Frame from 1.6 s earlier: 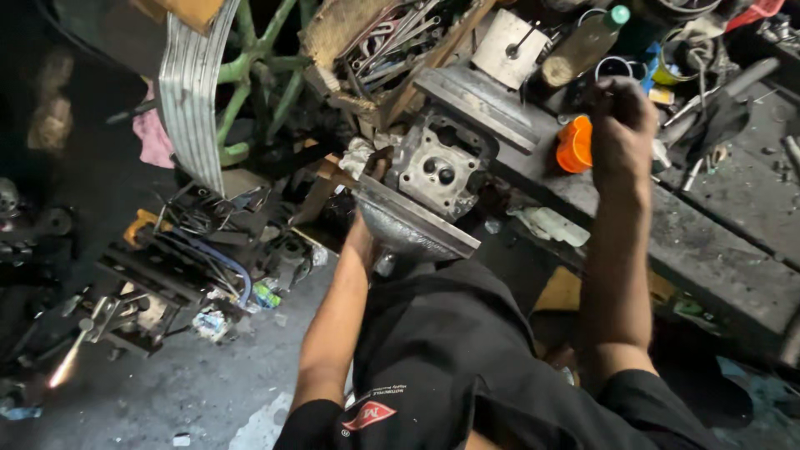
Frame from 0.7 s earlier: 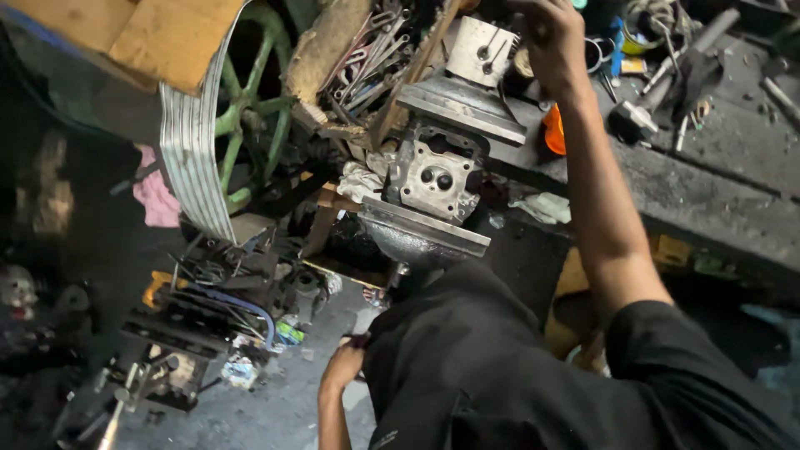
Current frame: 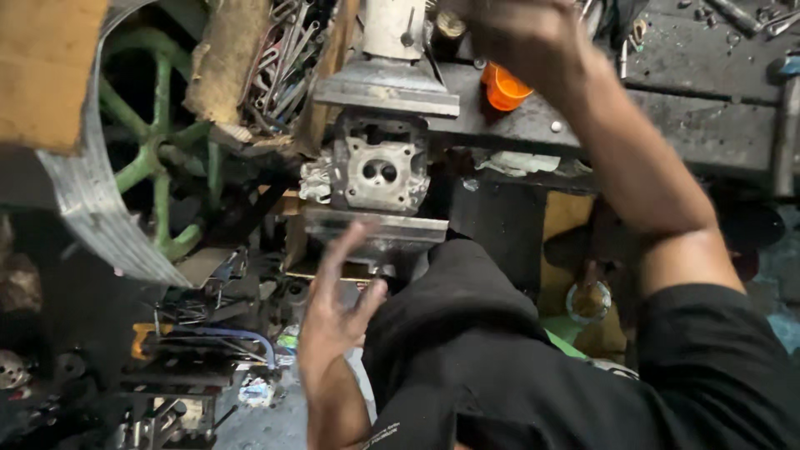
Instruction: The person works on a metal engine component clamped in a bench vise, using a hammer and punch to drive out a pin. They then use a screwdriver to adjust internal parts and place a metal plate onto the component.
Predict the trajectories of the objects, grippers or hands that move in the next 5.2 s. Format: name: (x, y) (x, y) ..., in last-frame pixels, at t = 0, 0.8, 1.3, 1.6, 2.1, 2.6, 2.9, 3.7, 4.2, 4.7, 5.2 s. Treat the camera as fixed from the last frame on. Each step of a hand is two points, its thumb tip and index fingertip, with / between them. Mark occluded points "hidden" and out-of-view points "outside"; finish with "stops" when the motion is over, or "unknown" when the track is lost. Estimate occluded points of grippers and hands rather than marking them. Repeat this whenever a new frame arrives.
steel engine valve: hidden hidden (351, 208) (346, 200) (333, 197) (340, 189) (493, 77) (579, 7) (564, 15) (546, 31) (537, 62)
left hand: (385, 281)/(359, 220) (353, 167)/(352, 152) (341, 190)/(344, 178) (343, 172)/(339, 175) (334, 175)/(321, 180) (328, 173)/(317, 177) (506, 74)/(497, 80) (587, 13)/(584, 11) (568, 13)/(556, 29) (563, 32)/(532, 46) (566, 62)/(525, 72)
right hand: (492, 30)/(476, 26) (551, 173)/(544, 170) (537, 35)/(538, 25) (536, 41)/(536, 31) (541, 32)/(540, 30) outside outside (645, 40)/(556, 28) (605, 65)/(545, 33) (554, 97)/(533, 60) (542, 39)/(533, 11)

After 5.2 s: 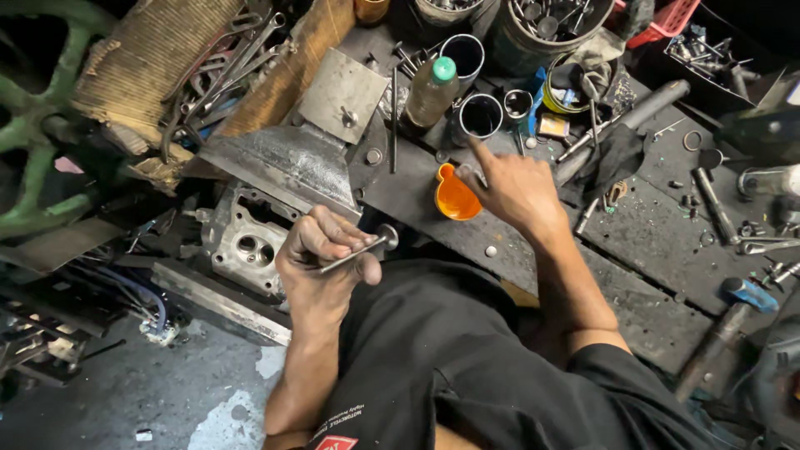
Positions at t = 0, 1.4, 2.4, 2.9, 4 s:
steel engine valve: (360, 251) (247, 350) (236, 242) (244, 245) (234, 273)
left hand: (388, 263)/(343, 257) (265, 356)/(234, 356) (195, 387)/(187, 394) (192, 352)/(177, 365) (255, 314)/(230, 272)
right hand: (458, 174)/(469, 136) (367, 325)/(341, 245) (244, 237)/(235, 223) (256, 234)/(245, 225) (319, 266)/(306, 251)

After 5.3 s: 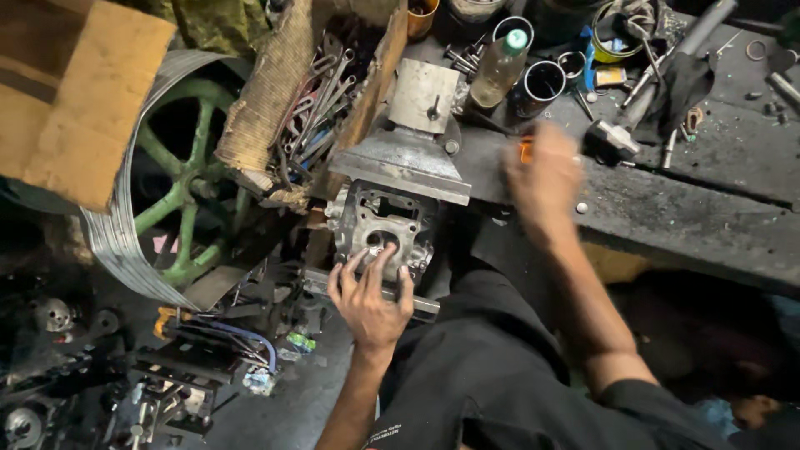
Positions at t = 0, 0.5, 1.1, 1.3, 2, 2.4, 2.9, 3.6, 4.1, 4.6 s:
plastic bottle with green cap: (499, 70) (499, 70) (499, 70) (499, 70) (499, 70) (499, 70) (499, 70) (562, 111) (482, 190) (470, 193)
steel engine valve: (390, 243) (388, 234) (393, 234) (393, 234) (399, 233) (396, 231) (398, 224) stops
left hand: (402, 264)/(390, 243) (404, 260)/(394, 241) (408, 260)/(397, 237) (413, 262)/(398, 236) (412, 263)/(394, 236) (406, 261)/(391, 230) (466, 350)/(478, 329) (436, 260)/(432, 244) stops
right hand: (510, 153)/(530, 140) (428, 244)/(422, 234) (425, 244)/(417, 234) (421, 250)/(411, 242) (430, 246)/(425, 239) (424, 250)/(416, 234) (515, 122)/(523, 105) (547, 134)/(561, 84) (461, 202)/(432, 196) (448, 184)/(439, 174)

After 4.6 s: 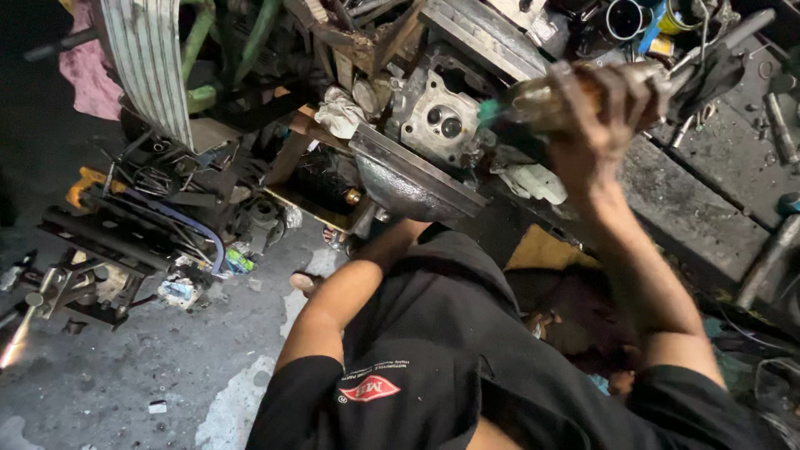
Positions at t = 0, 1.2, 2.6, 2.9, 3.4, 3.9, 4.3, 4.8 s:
plastic bottle with green cap: (575, 100) outside stops
steel engine valve: (451, 127) (451, 127) (442, 139) (440, 144) (435, 153) (448, 157) stops
left hand: (460, 187)/(456, 171) (459, 182)/(446, 167) (477, 172)/(462, 162) (468, 173)/(446, 161) (458, 172)/(446, 168) (446, 174)/(429, 173) (454, 176)/(439, 173) (453, 177)/(439, 173)
right hand: (540, 93)/(559, 66) (557, 101)/(571, 92) (482, 143)/(472, 144) (456, 137)/(440, 147) (458, 161)/(437, 166) (450, 163)/(432, 170) (452, 168)/(436, 174) (452, 167)/(439, 179)

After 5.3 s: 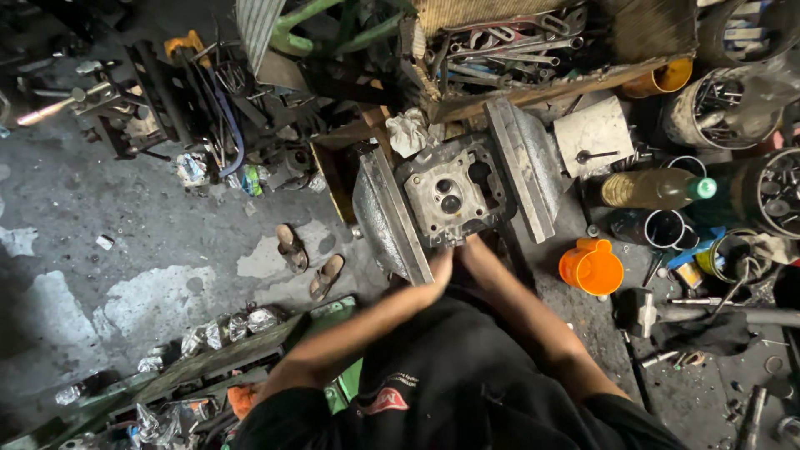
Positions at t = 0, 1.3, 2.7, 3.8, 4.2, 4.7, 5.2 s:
steel engine valve: (451, 204) (444, 197) (449, 177) (454, 174) (452, 168) (451, 161) (437, 158)
left hand: (453, 228)/(451, 221) (449, 214)/(441, 209) (448, 199)/(438, 190) (447, 194)/(446, 188) (446, 191)/(444, 187) (465, 186)/(471, 185) (460, 197)/(465, 198)
right hand: (455, 211)/(437, 204) (466, 205)/(442, 199) (463, 191)/(445, 188) (463, 195)/(447, 189) (467, 194)/(451, 187) (483, 187)/(469, 176) (484, 183)/(482, 172)

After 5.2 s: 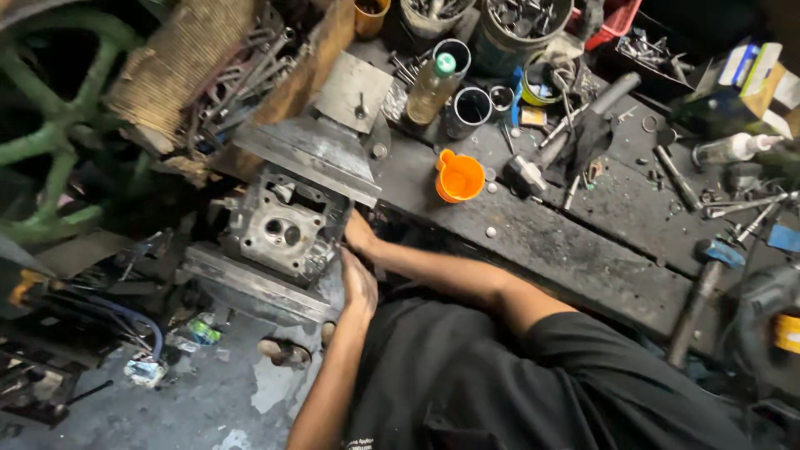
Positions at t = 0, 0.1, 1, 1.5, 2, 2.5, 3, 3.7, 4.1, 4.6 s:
steel engine valve: (291, 235) (292, 234) (303, 237) (308, 232) (317, 230) (319, 225) (325, 226) stops
left hand: (336, 240)/(347, 231) (335, 240)/(350, 226) (339, 241)/(358, 229) (342, 233)/(363, 225) (345, 244)/(352, 236) (354, 246)/(353, 238) (345, 247)/(353, 239) (350, 246)/(351, 236) (348, 245)/(348, 239) (344, 250)/(345, 244)
right hand: (339, 213)/(335, 204) (341, 217)/(336, 208) (347, 232)/(340, 220) (354, 228)/(344, 220) (349, 218)/(336, 220) (336, 229)/(326, 232) (340, 226)/(332, 224) (340, 223)/(328, 228) (346, 228)/(335, 234) (348, 227)/(338, 228)

